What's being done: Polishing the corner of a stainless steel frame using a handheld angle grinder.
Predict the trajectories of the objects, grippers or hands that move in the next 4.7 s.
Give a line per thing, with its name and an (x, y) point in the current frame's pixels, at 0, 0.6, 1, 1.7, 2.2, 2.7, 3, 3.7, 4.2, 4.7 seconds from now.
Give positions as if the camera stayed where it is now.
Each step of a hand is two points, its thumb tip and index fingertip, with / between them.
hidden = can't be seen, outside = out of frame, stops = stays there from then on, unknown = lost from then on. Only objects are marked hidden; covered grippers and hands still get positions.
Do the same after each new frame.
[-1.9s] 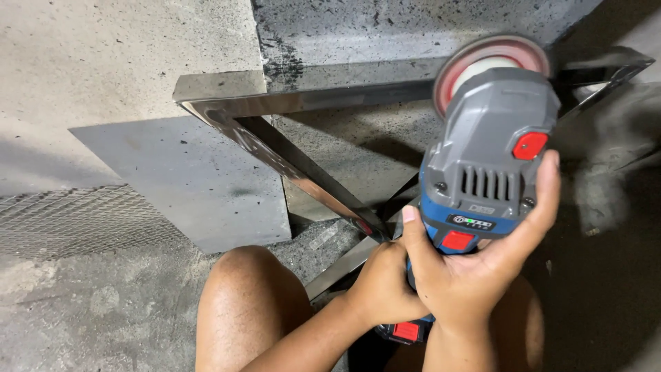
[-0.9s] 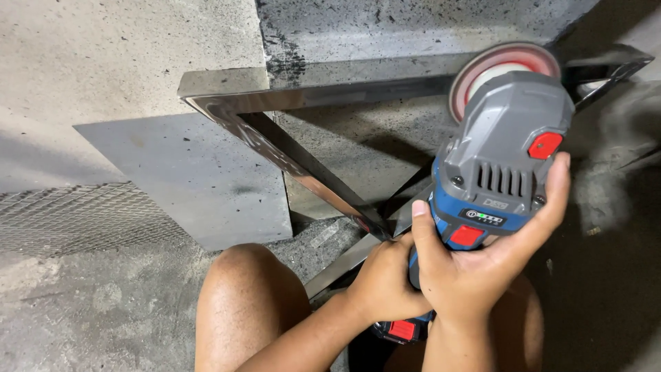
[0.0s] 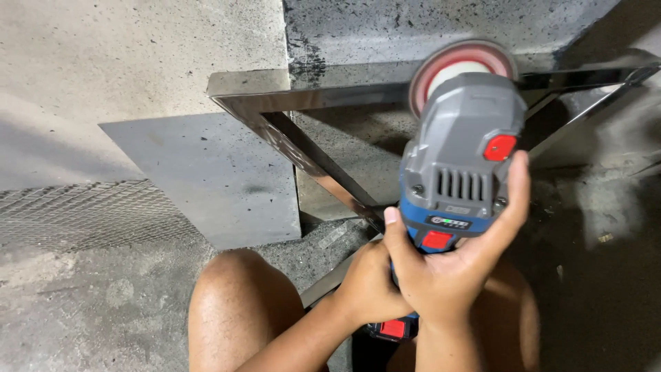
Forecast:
blue and gray cordless angle grinder: (455, 188) (483, 184) (437, 191) (375, 195) (481, 194) (510, 183) (492, 184) (473, 185) (491, 182) (414, 184)
left hand: (428, 286)/(425, 238) (431, 287)/(428, 244) (411, 292)/(408, 248) (391, 293)/(389, 250) (428, 302)/(425, 259) (451, 294)/(445, 254) (447, 292)/(438, 250) (444, 289)/(434, 250) (439, 293)/(432, 250) (411, 288)/(403, 250)
right hand: (398, 208)/(521, 167) (417, 201)/(547, 168) (377, 214)/(494, 170) (322, 233)/(428, 166) (485, 221)/(491, 175) (512, 204)/(524, 164) (493, 205)/(506, 167) (476, 210)/(493, 165) (495, 203)/(508, 159) (419, 215)/(458, 156)

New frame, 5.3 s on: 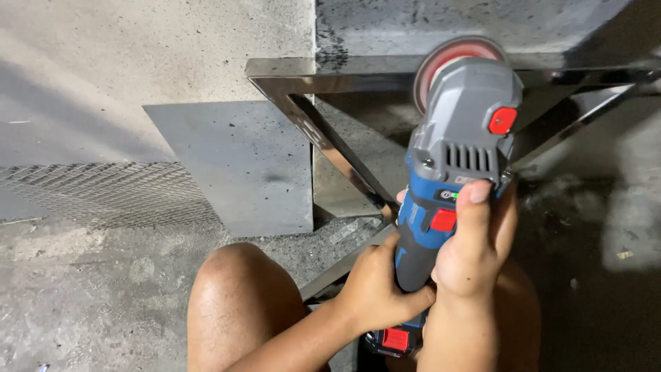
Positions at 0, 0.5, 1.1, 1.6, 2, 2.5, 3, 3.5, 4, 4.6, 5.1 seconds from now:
blue and gray cordless angle grinder: (458, 178) (494, 122) (532, 175) (500, 186) (469, 185) (415, 190) (454, 186) (498, 184) (457, 184) (403, 189) (453, 185)
left hand: (430, 287)/(418, 250) (471, 242)/(461, 181) (489, 275)/(473, 224) (473, 273)/(459, 231) (465, 268)/(451, 227) (437, 269)/(428, 249) (460, 271)/(443, 233) (483, 268)/(472, 225) (454, 271)/(442, 231) (428, 268)/(422, 249) (449, 270)/(436, 230)
right hand: (475, 185)/(475, 146) (547, 110)/(483, 101) (554, 199)/(528, 164) (511, 206)/(512, 166) (486, 209)/(499, 152) (437, 211)/(441, 154) (474, 212)/(493, 152) (517, 206)/(533, 159) (474, 209)/(503, 149) (422, 211)/(433, 150) (474, 209)/(488, 153)

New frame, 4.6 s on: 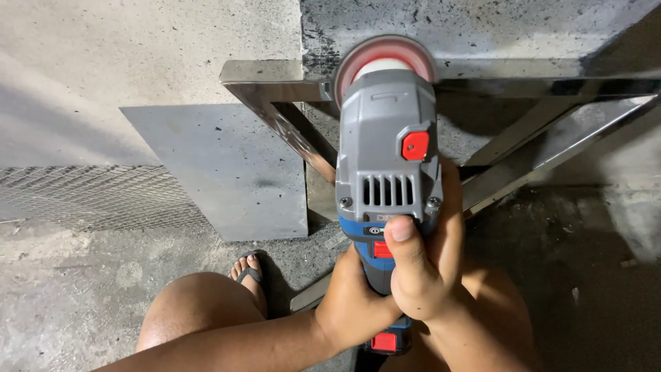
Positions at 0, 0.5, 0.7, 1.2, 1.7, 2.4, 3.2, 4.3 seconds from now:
blue and gray cordless angle grinder: (387, 194) (442, 191) (474, 189) (528, 202) (506, 195) (492, 193) (497, 198) (486, 192)
left hand: (414, 279)/(408, 258) (436, 281)/(425, 238) (451, 283)/(439, 232) (470, 294)/(459, 236) (472, 287)/(469, 235) (467, 284)/(467, 232) (459, 282)/(462, 237) (455, 281)/(453, 235)
right hand: (400, 221)/(418, 153) (460, 220)/(480, 158) (491, 217)/(487, 171) (462, 216)/(621, 167) (446, 216)/(587, 153) (435, 214)/(572, 144) (437, 218)/(590, 154) (427, 214)/(568, 146)

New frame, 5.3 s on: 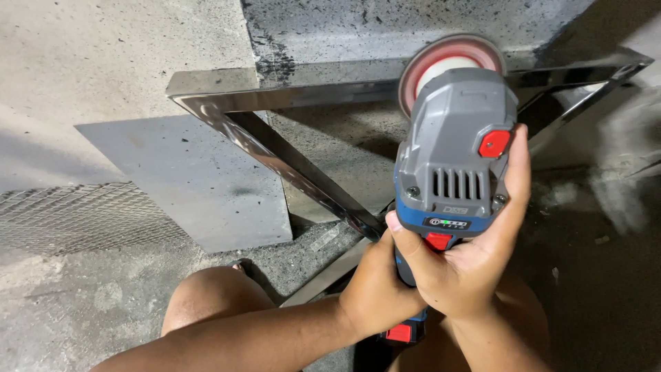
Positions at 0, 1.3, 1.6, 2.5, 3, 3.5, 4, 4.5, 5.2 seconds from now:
blue and gray cordless angle grinder: (452, 188) (473, 185) (493, 185) (481, 199) (506, 197) (491, 187) (464, 190) (444, 191) (474, 189)
left hand: (435, 276)/(428, 225) (442, 281)/(435, 235) (451, 279)/(445, 231) (443, 284)/(428, 242) (465, 291)/(458, 237) (466, 281)/(454, 240) (453, 279)/(443, 231) (441, 280)/(426, 227) (460, 279)/(451, 232)
right hand: (396, 216)/(524, 135) (416, 208)/(555, 146) (432, 204)/(577, 144) (442, 241)/(518, 173) (502, 227)/(501, 179) (495, 215)/(499, 172) (471, 219)/(469, 178) (457, 219)/(430, 184) (484, 216)/(468, 177)

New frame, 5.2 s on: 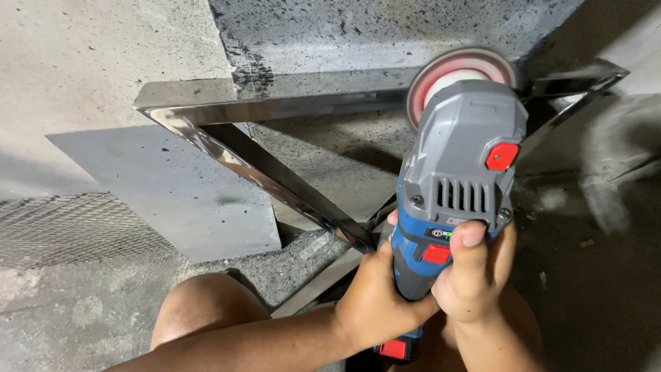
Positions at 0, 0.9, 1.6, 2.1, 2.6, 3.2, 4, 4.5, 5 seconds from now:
blue and gray cordless angle grinder: (456, 198) (417, 203) (449, 201) (427, 202) (446, 202) (462, 199) (448, 199) (468, 197) (439, 196)
left hand: (444, 290)/(435, 242) (422, 292)/(407, 246) (442, 291)/(428, 239) (427, 289)/(410, 243) (441, 291)/(426, 238) (446, 289)/(435, 238) (440, 289)/(424, 237) (449, 288)/(437, 238) (434, 287)/(418, 239)
right hand: (465, 228)/(449, 186) (427, 234)/(416, 184) (461, 229)/(443, 190) (435, 229)/(411, 190) (459, 228)/(433, 191) (473, 226)/(456, 185) (459, 229)/(434, 190) (476, 227)/(473, 180) (451, 229)/(447, 170)

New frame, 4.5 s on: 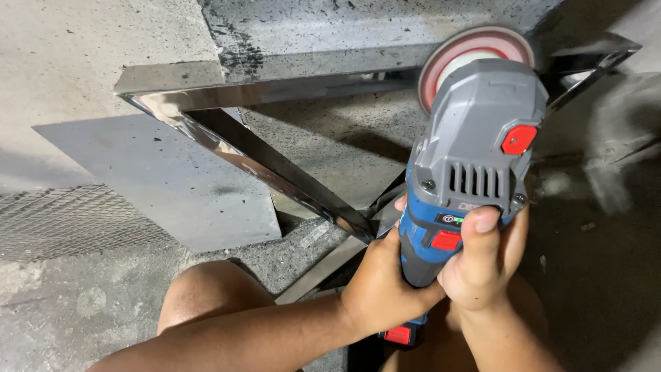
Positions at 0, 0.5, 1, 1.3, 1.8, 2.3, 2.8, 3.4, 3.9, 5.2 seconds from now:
blue and gray cordless angle grinder: (469, 184) (439, 183) (464, 182) (471, 182) (464, 184) (504, 184) (478, 183) (448, 186) (469, 185) (462, 187)
left hand: (449, 277)/(438, 226) (434, 276)/(418, 228) (447, 278)/(432, 228) (451, 281)/(437, 225) (440, 282)/(430, 233) (454, 296)/(443, 213) (444, 288)/(439, 227) (435, 283)/(428, 227) (446, 284)/(440, 229) (442, 284)/(439, 229)
right hand: (477, 216)/(474, 166) (451, 218)/(448, 157) (479, 214)/(477, 157) (485, 210)/(492, 153) (485, 221)/(492, 155) (525, 211)/(543, 158) (492, 212)/(515, 164) (463, 218)/(474, 168) (485, 210)/(500, 165) (478, 217)/(486, 168)

